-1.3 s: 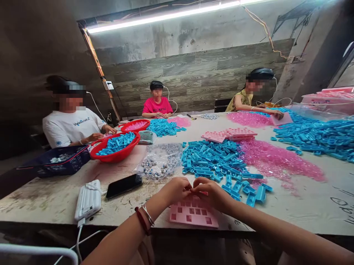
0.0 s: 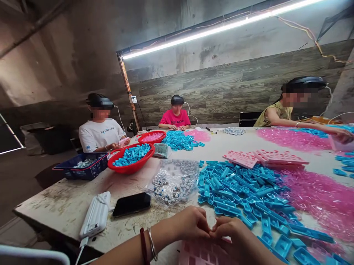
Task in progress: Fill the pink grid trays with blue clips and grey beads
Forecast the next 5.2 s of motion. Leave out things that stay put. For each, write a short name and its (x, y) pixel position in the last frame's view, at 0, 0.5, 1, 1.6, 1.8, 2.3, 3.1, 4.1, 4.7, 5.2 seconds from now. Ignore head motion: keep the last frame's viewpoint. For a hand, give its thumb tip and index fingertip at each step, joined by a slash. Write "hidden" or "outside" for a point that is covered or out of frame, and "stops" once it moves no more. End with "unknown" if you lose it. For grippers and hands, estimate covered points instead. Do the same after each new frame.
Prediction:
left hand: (213, 243)/(213, 241) (214, 244)/(212, 235) (212, 243)/(209, 239) (212, 240)/(210, 244) (211, 238)/(208, 244) (207, 240)/(210, 240) (210, 238)/(211, 238) (213, 240)/(208, 238) (207, 236)/(207, 235) (174, 192)/(177, 191)
right hand: (212, 239)/(214, 251) (213, 238)/(211, 248) (215, 239)/(213, 250) (215, 240)/(212, 243) (214, 240)/(213, 241) (220, 240)/(216, 236) (215, 241)/(213, 241) (213, 241)/(212, 244) (211, 234)/(208, 240) (292, 210)/(278, 201)

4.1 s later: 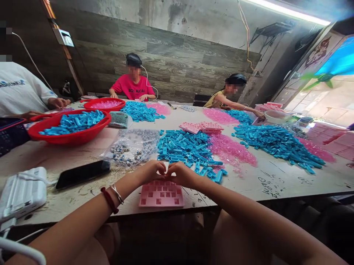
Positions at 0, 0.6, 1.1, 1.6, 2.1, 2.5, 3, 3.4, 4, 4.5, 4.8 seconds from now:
left hand: (167, 180)/(163, 180) (163, 178)/(163, 178) (135, 155)/(138, 154) (131, 157)/(133, 154) (142, 158)/(146, 154) (169, 176)/(177, 172) (167, 177)/(174, 175) (169, 178)/(172, 177) (168, 181)/(172, 178) (166, 185)/(170, 176) (167, 184)/(171, 180)
right hand: (167, 180)/(165, 181) (166, 176)/(163, 180) (211, 153)/(206, 150) (213, 157)/(211, 156) (205, 153)/(203, 151) (187, 167)/(183, 165) (186, 169)/(183, 169) (187, 169)/(184, 169) (186, 171)/(183, 171) (184, 173)/(180, 170) (176, 177)/(174, 175)

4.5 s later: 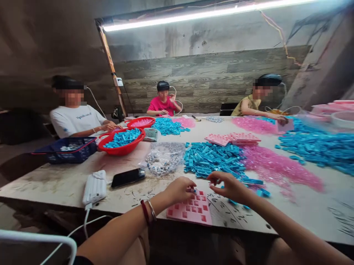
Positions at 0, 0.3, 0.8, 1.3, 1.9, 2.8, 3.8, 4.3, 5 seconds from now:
pink grid tray: (191, 207) (191, 207) (191, 207) (191, 207) (191, 207) (191, 207) (197, 215) (194, 204) (191, 187)
left hand: (193, 197)/(197, 188) (195, 196)/(199, 192) (195, 194)/(197, 192) (199, 192)/(197, 194) (197, 191)/(195, 195) (197, 191)/(192, 194) (195, 179)/(194, 183) (196, 181)/(194, 178) (182, 168)/(185, 166)
right hand: (212, 186)/(208, 183) (203, 190)/(201, 187) (200, 193)/(197, 191) (198, 194)/(197, 195) (196, 193)/(198, 194) (197, 192)/(198, 194) (191, 192)/(193, 194) (191, 182)/(195, 189) (269, 180)/(263, 176)

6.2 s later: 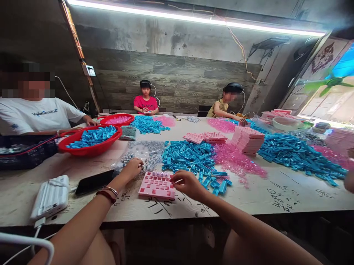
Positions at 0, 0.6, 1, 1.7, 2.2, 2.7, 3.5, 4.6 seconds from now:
left hand: (139, 167)/(144, 167) (151, 168)/(153, 170) (159, 183)/(165, 181) (160, 181)/(162, 186) (159, 180)/(164, 181) (160, 183)/(165, 181) (161, 187)/(161, 183) (163, 184)/(163, 188)
right hand: (176, 185)/(170, 183) (182, 196)/(174, 194) (185, 196)/(177, 195) (185, 196)/(177, 195) (187, 191)/(179, 190) (188, 177)/(185, 176) (164, 184)/(161, 182) (162, 187)/(163, 185)

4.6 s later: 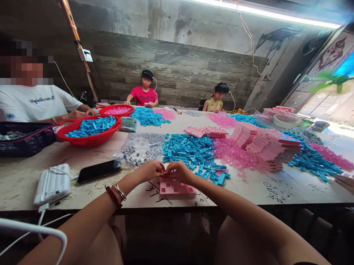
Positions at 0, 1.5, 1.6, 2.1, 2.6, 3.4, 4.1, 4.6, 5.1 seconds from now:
left hand: (164, 175)/(163, 179) (165, 175)/(165, 175) (164, 174)/(164, 174) (143, 157)/(143, 154) (142, 156)/(141, 155) (145, 150)/(141, 154) unknown
right hand: (162, 178)/(164, 176) (204, 157)/(200, 152) (215, 156)/(211, 152) (222, 163)/(226, 163) (222, 164)/(223, 163) (222, 158)/(220, 156) (219, 157)/(217, 155) (192, 163)/(190, 161) (184, 172)/(180, 172)

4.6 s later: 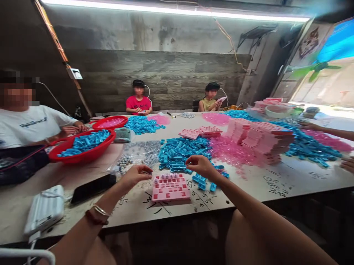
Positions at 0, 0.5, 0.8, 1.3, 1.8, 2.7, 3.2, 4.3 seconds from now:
left hand: (154, 177)/(154, 173) (159, 182)/(162, 181) stops
right hand: (189, 167)/(186, 166) (182, 178)/(177, 179) (181, 178)/(178, 179) (181, 178)/(178, 179) (176, 190)/(170, 191) (179, 191)/(173, 192) stops

